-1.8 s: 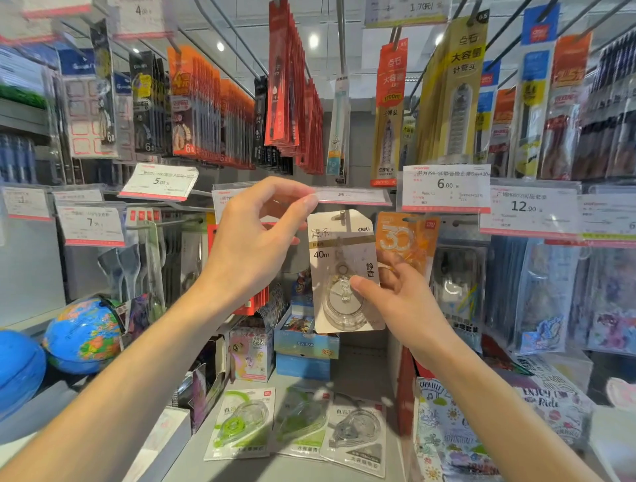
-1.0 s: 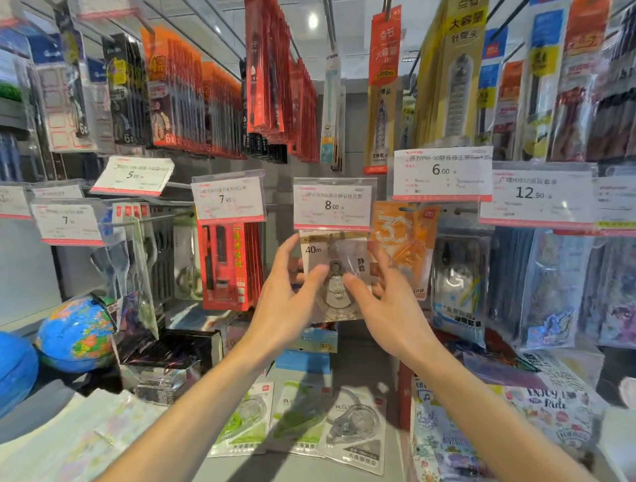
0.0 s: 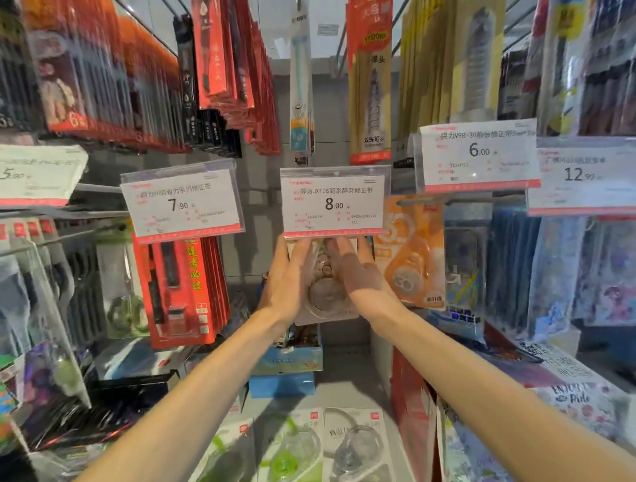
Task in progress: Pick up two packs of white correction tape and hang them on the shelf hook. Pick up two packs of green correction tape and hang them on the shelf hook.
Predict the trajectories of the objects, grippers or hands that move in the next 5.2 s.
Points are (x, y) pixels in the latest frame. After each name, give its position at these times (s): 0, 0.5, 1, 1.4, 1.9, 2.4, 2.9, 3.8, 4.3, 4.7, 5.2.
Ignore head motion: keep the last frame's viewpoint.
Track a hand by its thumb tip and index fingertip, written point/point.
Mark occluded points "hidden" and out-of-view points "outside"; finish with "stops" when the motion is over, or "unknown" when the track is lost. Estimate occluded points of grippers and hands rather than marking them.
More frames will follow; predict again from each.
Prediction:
green correction tape pack: (225, 459) (225, 459) (225, 459) (225, 459) (225, 459) (225, 459) (225, 459) (225, 475) (235, 442) (241, 421) (223, 459)
green correction tape pack: (289, 449) (289, 449) (289, 449) (289, 449) (289, 449) (289, 449) (289, 449) (289, 449) (289, 449) (289, 449) (293, 476)
left hand: (311, 235)/(305, 215) (307, 233)/(293, 216) (308, 238)/(303, 228) (303, 252)/(287, 232) (282, 350)/(278, 338) outside/(170, 475) outside/(158, 463) (230, 481)/(223, 455) (232, 455)/(233, 401) (221, 444)/(212, 384) (218, 462)/(216, 397)
right hand: (340, 237)/(351, 236) (346, 236)/(345, 237) (342, 233)/(342, 230) (348, 267)/(350, 250) (393, 323)/(385, 322) (357, 462)/(347, 467) (275, 477)/(266, 478) (279, 461)/(290, 442) (262, 429)/(262, 411) (269, 411)/(266, 397) (287, 467)/(312, 446)

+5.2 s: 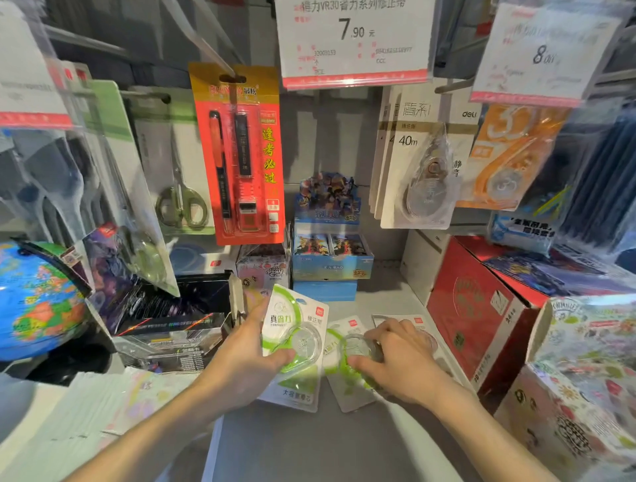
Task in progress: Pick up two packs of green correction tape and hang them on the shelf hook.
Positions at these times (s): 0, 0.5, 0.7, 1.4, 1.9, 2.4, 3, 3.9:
green correction tape pack: (293, 348) (283, 358) (283, 359) (282, 361) (283, 371) (300, 346) (281, 287) (283, 202)
green correction tape pack: (353, 363) (334, 377) (334, 378) (335, 385) (342, 392) (360, 365) (372, 316) outside
left hand: (294, 349)/(280, 295) (284, 351)/(257, 296) (285, 351)/(255, 299) (285, 352)/(256, 300) (287, 381)/(264, 332) (303, 360)/(284, 309) (272, 328)/(257, 284) (294, 247)/(258, 189)
right hand: (349, 356)/(363, 341) (316, 373)/(338, 355) (316, 377)/(346, 363) (317, 380)/(348, 342) (321, 392)/(352, 357) (347, 368)/(359, 341) (371, 328)/(397, 294) (496, 240)/(519, 176)

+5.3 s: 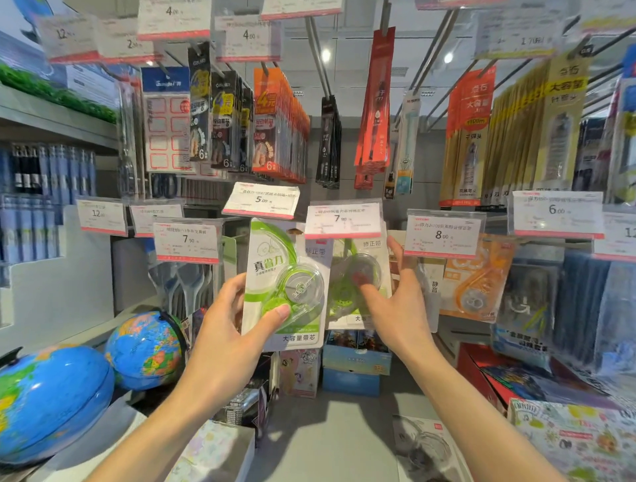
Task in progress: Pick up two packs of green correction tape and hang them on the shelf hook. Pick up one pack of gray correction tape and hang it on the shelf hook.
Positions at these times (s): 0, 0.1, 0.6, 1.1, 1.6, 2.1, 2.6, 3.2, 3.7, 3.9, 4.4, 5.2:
green correction tape pack: (286, 285) (289, 294) (285, 306) (334, 319) (375, 314) (358, 281) (351, 278) (345, 275) (344, 271) (344, 270) (347, 266) (347, 266)
green correction tape pack: (358, 278) (357, 277) (345, 274) (336, 257) (336, 257) hidden hidden hidden hidden hidden hidden hidden
left hand: (283, 311)/(269, 278) (285, 319)/(272, 286) (279, 323)/(274, 295) (322, 333)/(322, 306) (317, 247)/(315, 243) (310, 224)/(313, 225) (305, 218)/(311, 224) (324, 279)/(320, 250) (332, 273)/(317, 242) (332, 274)/(317, 243) (300, 331)/(298, 318) (396, 432)/(397, 415)
right hand: (360, 280)/(376, 273) (360, 280)/(377, 251) (359, 279)/(376, 257) (348, 326)/(351, 312) (392, 325)/(396, 298) (370, 286)/(377, 268) (363, 274)/(373, 257) (359, 272)/(382, 242) unknown

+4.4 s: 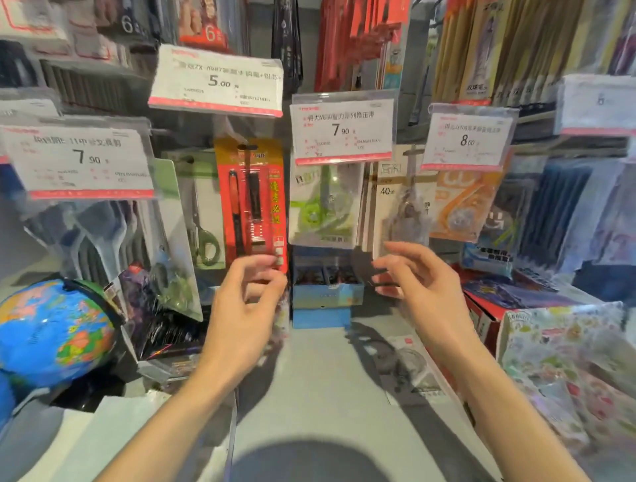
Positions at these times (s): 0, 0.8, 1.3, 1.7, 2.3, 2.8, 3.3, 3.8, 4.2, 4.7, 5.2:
gray correction tape pack: (411, 369) (397, 369) (396, 370) (392, 358) (378, 334) (405, 267) (405, 240) (380, 219) (356, 202) (346, 205) (342, 199)
7.90 price tag: (343, 128) (343, 128) (343, 128) (343, 128) (343, 128) (343, 128) (343, 128) (363, 91) (370, 87) (375, 104) (323, 129)
left hand: (281, 278)/(277, 263) (376, 356)/(373, 340) (375, 359)/(370, 343) (370, 337)/(368, 320) (358, 323)/(352, 312) (372, 262)/(361, 243) (324, 189)/(304, 165) (341, 157)/(303, 103) (338, 164)/(319, 105) (336, 186)/(321, 134) (342, 193)/(289, 152)
right hand: (388, 260)/(385, 250) (395, 378)/(409, 358) (396, 380)/(407, 343) (397, 381)/(398, 340) (390, 350)/(398, 331) (423, 273)/(419, 255) (417, 254)/(418, 228) (393, 233)/(395, 213) (370, 205)/(371, 189) (358, 207)/(364, 189) (351, 200)/(371, 162)

